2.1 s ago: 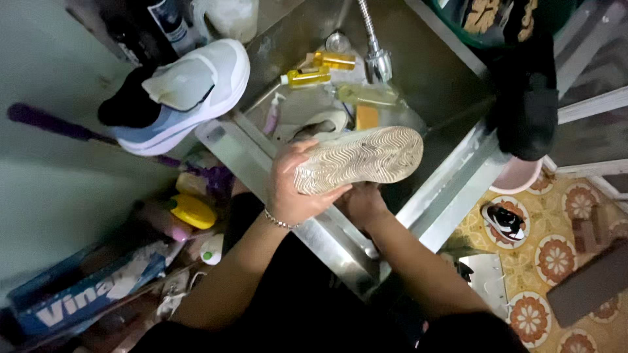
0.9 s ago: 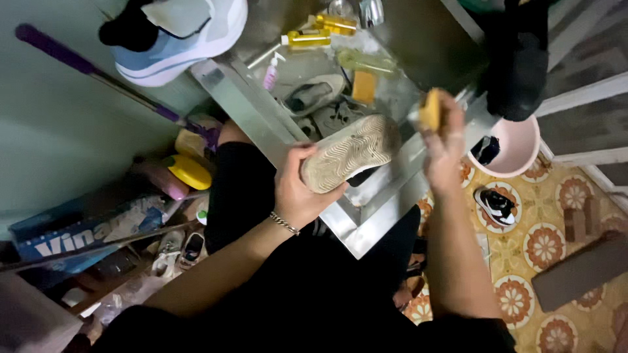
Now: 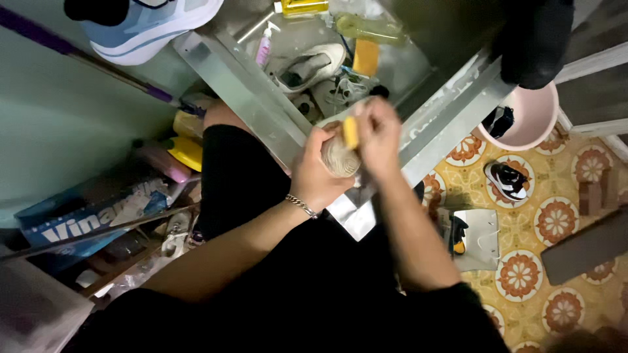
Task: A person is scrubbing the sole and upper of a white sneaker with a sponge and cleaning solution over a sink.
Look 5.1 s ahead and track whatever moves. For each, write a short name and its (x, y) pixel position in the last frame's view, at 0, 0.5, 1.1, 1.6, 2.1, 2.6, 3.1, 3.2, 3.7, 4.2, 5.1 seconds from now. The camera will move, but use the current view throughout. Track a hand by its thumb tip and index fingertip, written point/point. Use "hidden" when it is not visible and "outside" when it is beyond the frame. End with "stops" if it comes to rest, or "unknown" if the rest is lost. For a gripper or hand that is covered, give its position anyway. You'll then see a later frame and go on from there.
white sneaker with wavy-tread sole: (341, 149) (358, 163) (363, 159) (351, 167) (358, 161) (365, 157) (350, 164) (351, 164) (360, 157) stops
yellow scrubbing sponge: (350, 132) (405, 119) (393, 112) (343, 142) (378, 121) (409, 103) (349, 134) (362, 135) (406, 120) (364, 162) (377, 153)
left hand: (352, 172)/(335, 134) (353, 194)/(332, 151) (345, 196)/(341, 142) (342, 199)/(331, 152) (342, 196)/(331, 149) (343, 198)/(331, 152) (338, 197)/(325, 151) (338, 200)/(324, 155) (341, 195)/(326, 150) (342, 195)/(328, 150) (346, 195)/(329, 150)
right hand: (359, 106)/(362, 123) (427, 96)/(420, 118) (412, 86)/(413, 101) (348, 114)/(357, 132) (392, 100)/(389, 103) (424, 83)/(420, 99) (356, 112)/(357, 126) (371, 113)/(371, 123) (422, 99)/(420, 114) (370, 133)/(370, 151) (403, 131)/(398, 149)

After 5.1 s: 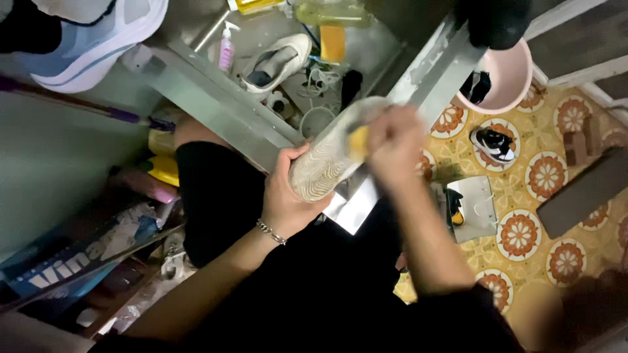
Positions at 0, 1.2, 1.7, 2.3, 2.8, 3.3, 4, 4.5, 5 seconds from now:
white sneaker with wavy-tread sole: (337, 150) (341, 146) (339, 151) (328, 158) (346, 133) (351, 130) (326, 161) (352, 138) (329, 155)
yellow scrubbing sponge: (358, 141) (323, 192) (363, 155) (342, 152) (308, 173) (299, 166) (315, 137) (283, 186) (333, 153)
right hand: (380, 115)/(379, 133) (329, 163)/(334, 179) (377, 126)/(382, 146) (350, 121)/(357, 140) (311, 138)/(320, 158) (305, 133)/(316, 153) (318, 110)/(328, 130) (277, 158)/(296, 178) (348, 123)/(352, 141)

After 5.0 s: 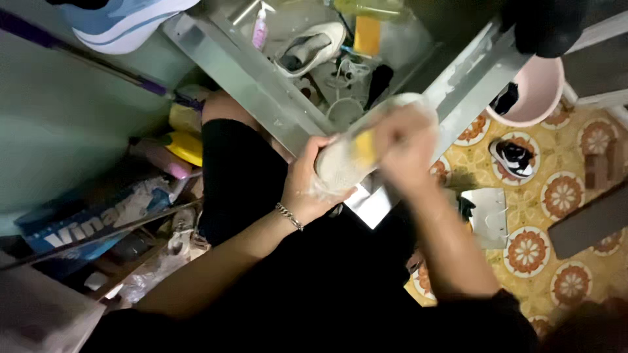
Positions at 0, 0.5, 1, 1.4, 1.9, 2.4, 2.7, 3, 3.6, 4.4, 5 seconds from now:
white sneaker with wavy-tread sole: (357, 150) (372, 144) (363, 154) (368, 149) (356, 131) (290, 84) (289, 83) (287, 87) (336, 155) (348, 167) (342, 176)
yellow scrubbing sponge: (364, 148) (424, 111) (391, 137) (402, 114) (465, 76) (361, 102) (372, 99) (385, 95) (425, 82) (377, 126) (354, 132)
left hand: (356, 190)/(334, 140) (356, 188)/(335, 139) (356, 191)/(333, 143) (355, 190)/(330, 144) (342, 174)/(307, 127) (290, 131)/(255, 93) (298, 143)/(256, 99) (270, 127)/(254, 109) (309, 177)/(307, 144) (323, 185)/(321, 155) (322, 190)/(321, 157)
right hand: (384, 119)/(384, 138) (444, 94)/(440, 104) (399, 108)/(402, 129) (416, 90)/(414, 103) (482, 65)/(475, 72) (363, 122)/(367, 90) (343, 127)/(351, 126) (333, 129)/(340, 128) (425, 100)/(435, 63) (379, 105)/(386, 119) (355, 103)/(364, 121)

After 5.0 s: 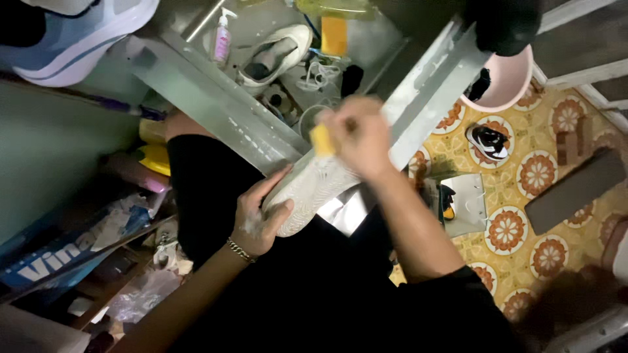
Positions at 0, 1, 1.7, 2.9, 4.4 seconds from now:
white sneaker with wavy-tread sole: (312, 186) (318, 180) (315, 187) (314, 186) (313, 139)
yellow scrubbing sponge: (322, 140) (355, 165) (331, 177) (344, 148) (343, 126)
left hand: (293, 203)/(290, 169) (289, 200)/(288, 171) (291, 201)/(289, 172) (295, 203)/(290, 174) (306, 173)/(315, 134)
right hand: (320, 111)/(331, 128) (363, 138)/(369, 152) (336, 149)/(345, 170) (352, 124)/(360, 139) (329, 136)/(356, 98)

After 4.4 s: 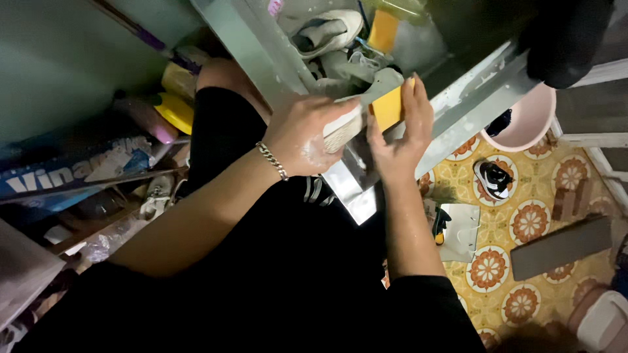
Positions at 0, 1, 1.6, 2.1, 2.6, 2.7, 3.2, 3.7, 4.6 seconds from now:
white sneaker with wavy-tread sole: (355, 113) (361, 101) (359, 96) (355, 108) (365, 90) (354, 102) (353, 104) (352, 111) (357, 137)
yellow scrubbing sponge: (388, 108) (367, 120) (365, 117) (399, 99) (339, 140) (376, 111) (367, 116) (403, 92) (438, 124)
left hand: (337, 146)/(359, 108) (346, 146)/(349, 122) (344, 144)/(353, 109) (341, 148)/(358, 92) (354, 134)/(363, 99) (342, 142)/(356, 106) (345, 142)/(354, 112) (340, 141)/(345, 112) (322, 166)/(353, 120)
right hand: (370, 115)/(410, 82) (350, 132)/(373, 111) (346, 134)/(369, 111) (374, 109)/(401, 90) (314, 157)/(340, 132) (357, 125)/(382, 106) (350, 132)/(372, 110) (378, 102)/(400, 84) (421, 133)/(445, 117)

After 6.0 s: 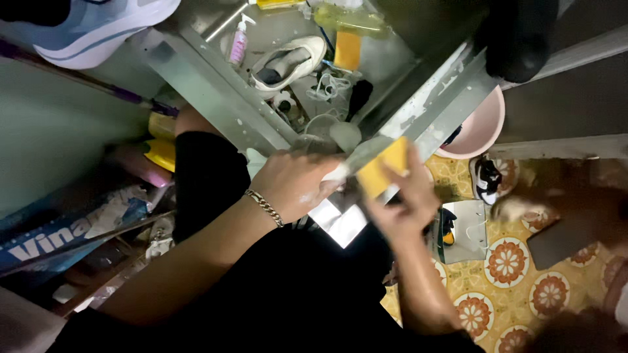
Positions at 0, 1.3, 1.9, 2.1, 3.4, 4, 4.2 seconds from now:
yellow scrubbing sponge: (383, 167) (406, 138) (403, 141) (395, 156) (390, 164) (395, 145) (393, 147)
right hand: (365, 180)/(381, 162) (382, 145)/(401, 133) (383, 149)/(402, 139) (371, 163)/(390, 148) (372, 178)/(390, 163) (373, 158)/(391, 145) (373, 156)/(393, 144)

